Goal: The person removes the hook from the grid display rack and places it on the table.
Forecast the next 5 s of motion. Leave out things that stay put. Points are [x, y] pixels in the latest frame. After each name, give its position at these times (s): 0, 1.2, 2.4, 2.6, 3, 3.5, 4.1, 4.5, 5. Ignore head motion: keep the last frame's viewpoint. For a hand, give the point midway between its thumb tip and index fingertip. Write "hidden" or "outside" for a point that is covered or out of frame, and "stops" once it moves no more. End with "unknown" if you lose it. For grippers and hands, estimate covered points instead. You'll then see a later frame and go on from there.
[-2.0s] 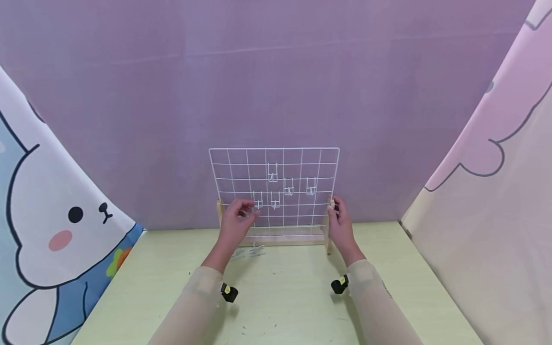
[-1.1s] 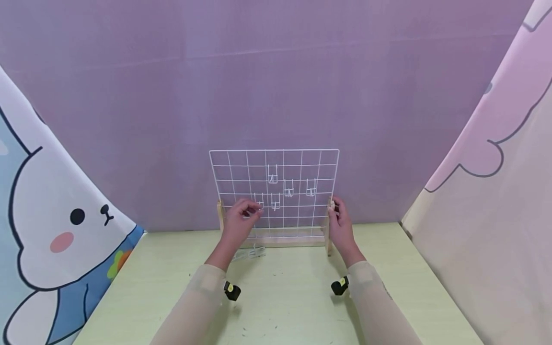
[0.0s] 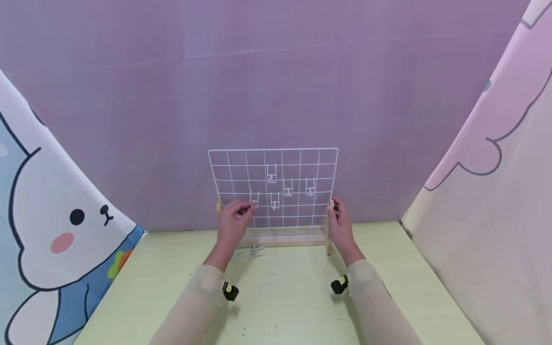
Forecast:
white wire hook: [254, 201] [252, 197] [252, 210] [253, 213] [256, 217] [261, 219] [267, 224] [270, 227] [272, 231]
left hand: [253, 208] [247, 201] [245, 214] [246, 216] [249, 219] [253, 222] [259, 225] [262, 227] [264, 230]

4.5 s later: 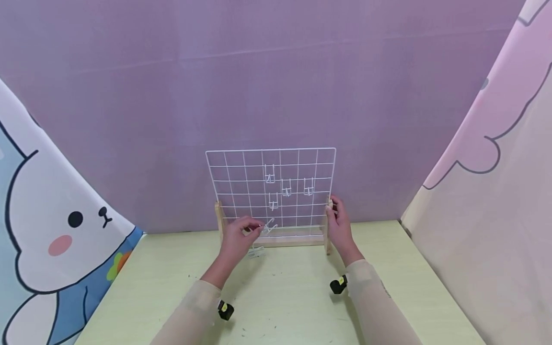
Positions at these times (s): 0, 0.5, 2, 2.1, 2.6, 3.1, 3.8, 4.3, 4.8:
white wire hook: [269, 227] [271, 232] [275, 240] [275, 241] [276, 243] [276, 244] [276, 247] stops
left hand: [261, 228] [263, 230] [268, 237] [268, 238] [269, 239] [269, 241] stops

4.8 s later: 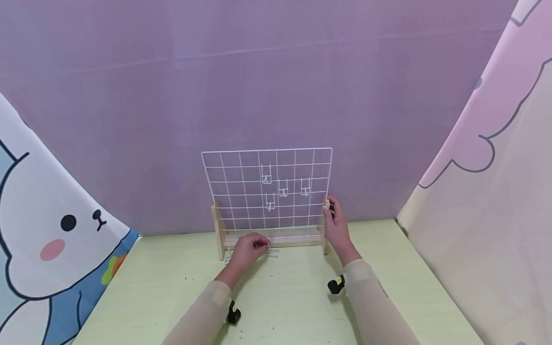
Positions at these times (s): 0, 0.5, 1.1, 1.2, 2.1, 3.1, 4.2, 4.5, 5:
left hand: [267, 246] [266, 246] [266, 241] [266, 239] [269, 214] [271, 212] [269, 211] [268, 211] [265, 205]

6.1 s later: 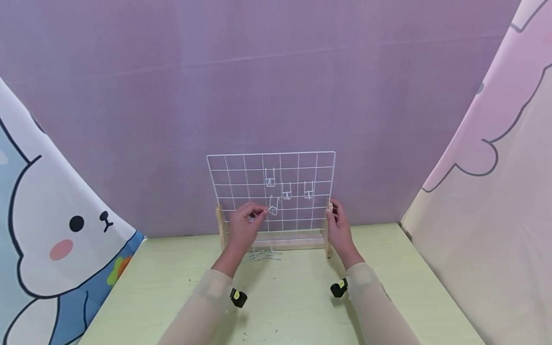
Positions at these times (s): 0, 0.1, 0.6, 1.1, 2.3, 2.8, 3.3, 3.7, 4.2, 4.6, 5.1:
white wire hook: [273, 208] [273, 209] [277, 212] [281, 218] [288, 226] [289, 230] [290, 235] [291, 238] [292, 243] [292, 247] [293, 249]
left hand: [266, 212] [266, 212] [268, 216] [273, 219] [280, 228] [282, 231] [282, 235] [282, 237] [284, 243] stops

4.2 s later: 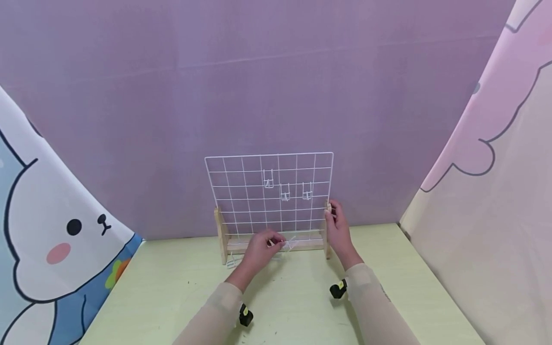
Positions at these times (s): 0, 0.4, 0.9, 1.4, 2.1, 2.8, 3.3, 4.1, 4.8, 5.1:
white wire hook: [291, 244] [292, 248] [292, 250] [293, 254] [293, 256] [292, 256] [290, 257] stops

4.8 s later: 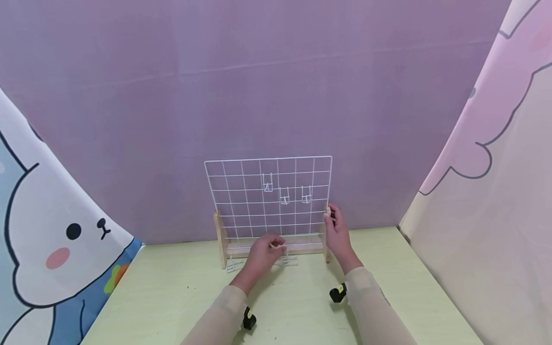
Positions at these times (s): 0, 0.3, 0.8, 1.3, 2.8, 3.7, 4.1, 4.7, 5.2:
left hand: [283, 246] [279, 239] [270, 218] [262, 198] [268, 191] [268, 190] [266, 187] [264, 188] [260, 196]

